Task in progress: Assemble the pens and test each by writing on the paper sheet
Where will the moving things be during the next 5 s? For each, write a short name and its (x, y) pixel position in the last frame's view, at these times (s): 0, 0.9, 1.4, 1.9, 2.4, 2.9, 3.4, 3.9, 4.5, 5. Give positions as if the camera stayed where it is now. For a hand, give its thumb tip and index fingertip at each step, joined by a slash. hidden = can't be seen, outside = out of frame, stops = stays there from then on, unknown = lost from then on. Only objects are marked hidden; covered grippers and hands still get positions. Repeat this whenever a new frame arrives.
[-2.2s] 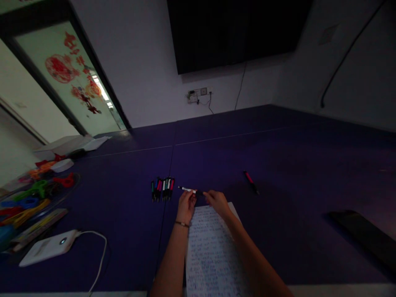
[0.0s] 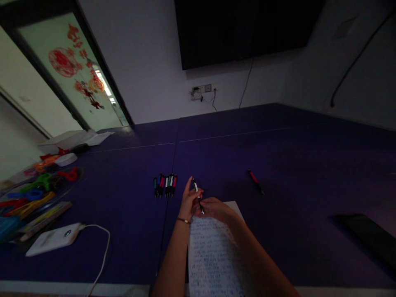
white pen with black grip: (198, 195) (198, 197) (199, 198) (209, 181) (235, 224) (234, 218) stops
handwritten paper sheet: (215, 249) (215, 249) (215, 249) (221, 261) (224, 261) (222, 257) stops
left hand: (201, 191)/(193, 180) (199, 189)/(193, 180) (199, 188)/(193, 179) (209, 258)/(211, 243) (218, 272)/(216, 251) stops
right hand: (201, 203)/(197, 207) (201, 198)/(196, 202) (201, 202)/(195, 203) (201, 195)/(205, 194) (213, 219)/(220, 228) (219, 217)/(224, 225) stops

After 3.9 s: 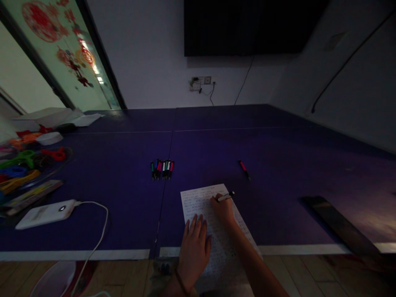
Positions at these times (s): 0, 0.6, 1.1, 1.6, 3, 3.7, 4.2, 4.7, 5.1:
white pen with black grip: (224, 197) (224, 197) (225, 197) (225, 196) (211, 189) (209, 185) (206, 179) (209, 180) (222, 165)
left hand: (209, 238)/(208, 224) (208, 238)/(208, 224) (209, 239)/(208, 224) (208, 238)/(208, 224) (208, 181)/(205, 175) (204, 177)/(201, 171) (198, 173)/(193, 167) (203, 179)/(199, 167) (216, 164)/(213, 158)

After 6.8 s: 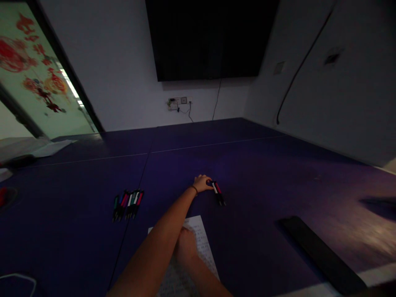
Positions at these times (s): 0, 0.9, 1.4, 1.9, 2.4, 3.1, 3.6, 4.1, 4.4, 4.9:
pink pen barrel: (140, 199) (140, 199) (147, 201) (155, 204) (163, 207) (166, 213) (167, 220) (167, 219) (169, 220) (164, 215)
black pen grip section: hidden hidden hidden hidden (170, 223) (171, 228) (172, 235) (172, 235) (173, 236) (177, 219)
left hand: (215, 189)/(212, 183) (214, 190)/(211, 181) (151, 192)/(149, 190) unknown
right hand: (174, 239)/(171, 241) (174, 238)/(172, 240) (175, 230)/(174, 235) (176, 229)/(176, 234) (189, 211)/(172, 219) (171, 235)/(169, 230) (181, 214)/(163, 226) (181, 216)/(165, 227) (171, 234)/(168, 227) (179, 221)/(180, 225)

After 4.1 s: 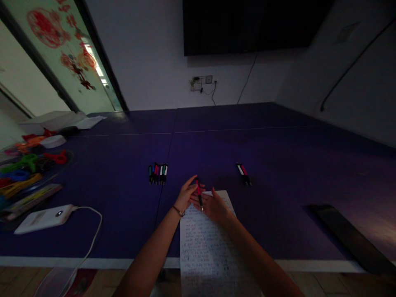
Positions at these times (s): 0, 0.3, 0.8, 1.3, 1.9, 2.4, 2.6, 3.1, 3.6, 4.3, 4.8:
black pen grip section: (201, 201) (203, 202) (207, 190) (208, 189) (210, 187) (212, 189) (214, 189) (210, 188) (209, 190) stops
left hand: (198, 185)/(196, 176) (200, 186)/(198, 176) (195, 183)/(194, 180) (195, 184)/(191, 175) (196, 185)/(194, 185) (199, 186)/(199, 187) (199, 187)/(198, 187) stops
right hand: (210, 187)/(195, 194) (202, 200)/(198, 195) (209, 191)/(209, 195) (212, 189)/(212, 194) (216, 186)/(213, 191) (218, 188)/(213, 188) (221, 185)/(217, 190) (213, 189)/(213, 188) (212, 190)/(210, 190) stops

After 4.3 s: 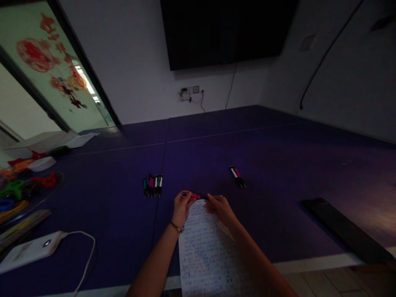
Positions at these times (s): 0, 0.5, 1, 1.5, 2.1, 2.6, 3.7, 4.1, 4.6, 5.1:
pink pen barrel: (194, 196) (195, 196) (193, 196) (193, 196) (193, 196) (193, 196) (178, 190) (180, 187) (184, 181) (188, 185)
black pen grip section: (205, 197) (205, 199) (204, 199) (204, 198) (206, 199) (203, 200) (208, 201) (206, 193) (207, 188) (206, 188)
left hand: (191, 193)/(189, 194) (193, 194)/(191, 195) (192, 193)/(190, 195) (191, 193)/(190, 195) (191, 193)/(189, 195) (191, 193)/(189, 196) (174, 184)/(176, 189) (179, 181)/(179, 185) (185, 175)/(183, 177) (192, 181)/(189, 179)
right hand: (206, 197)/(205, 198) (205, 198)/(203, 198) (204, 200)/(204, 197) (204, 201)/(203, 197) (204, 201)/(204, 199) (204, 200)/(203, 198) (209, 201)/(206, 202) (203, 191)/(206, 194) (202, 189)/(204, 193) (202, 187)/(201, 187)

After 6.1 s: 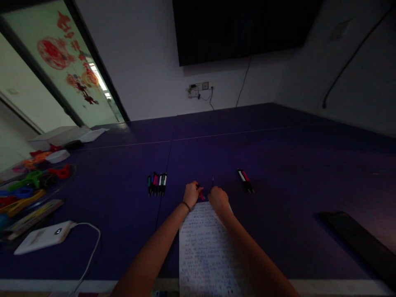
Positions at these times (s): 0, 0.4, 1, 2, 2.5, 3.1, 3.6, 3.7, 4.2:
thin pen refill: (212, 183) (218, 182) hidden (194, 184) stops
left hand: (204, 189)/(202, 188) (207, 186)/(205, 185) (197, 186)/(196, 192) (200, 190)/(201, 190) (196, 189)/(198, 188) (202, 182)/(204, 183) (200, 194)/(198, 201) (198, 194)/(195, 204) (190, 191)/(186, 202)
right hand: (212, 194)/(212, 195) (215, 193)/(214, 194) (200, 190)/(200, 195) (204, 194)/(199, 190) (206, 191)/(201, 188) (206, 185)/(206, 187) (206, 184)/(209, 197) (204, 186)/(207, 198) (198, 192)/(200, 194)

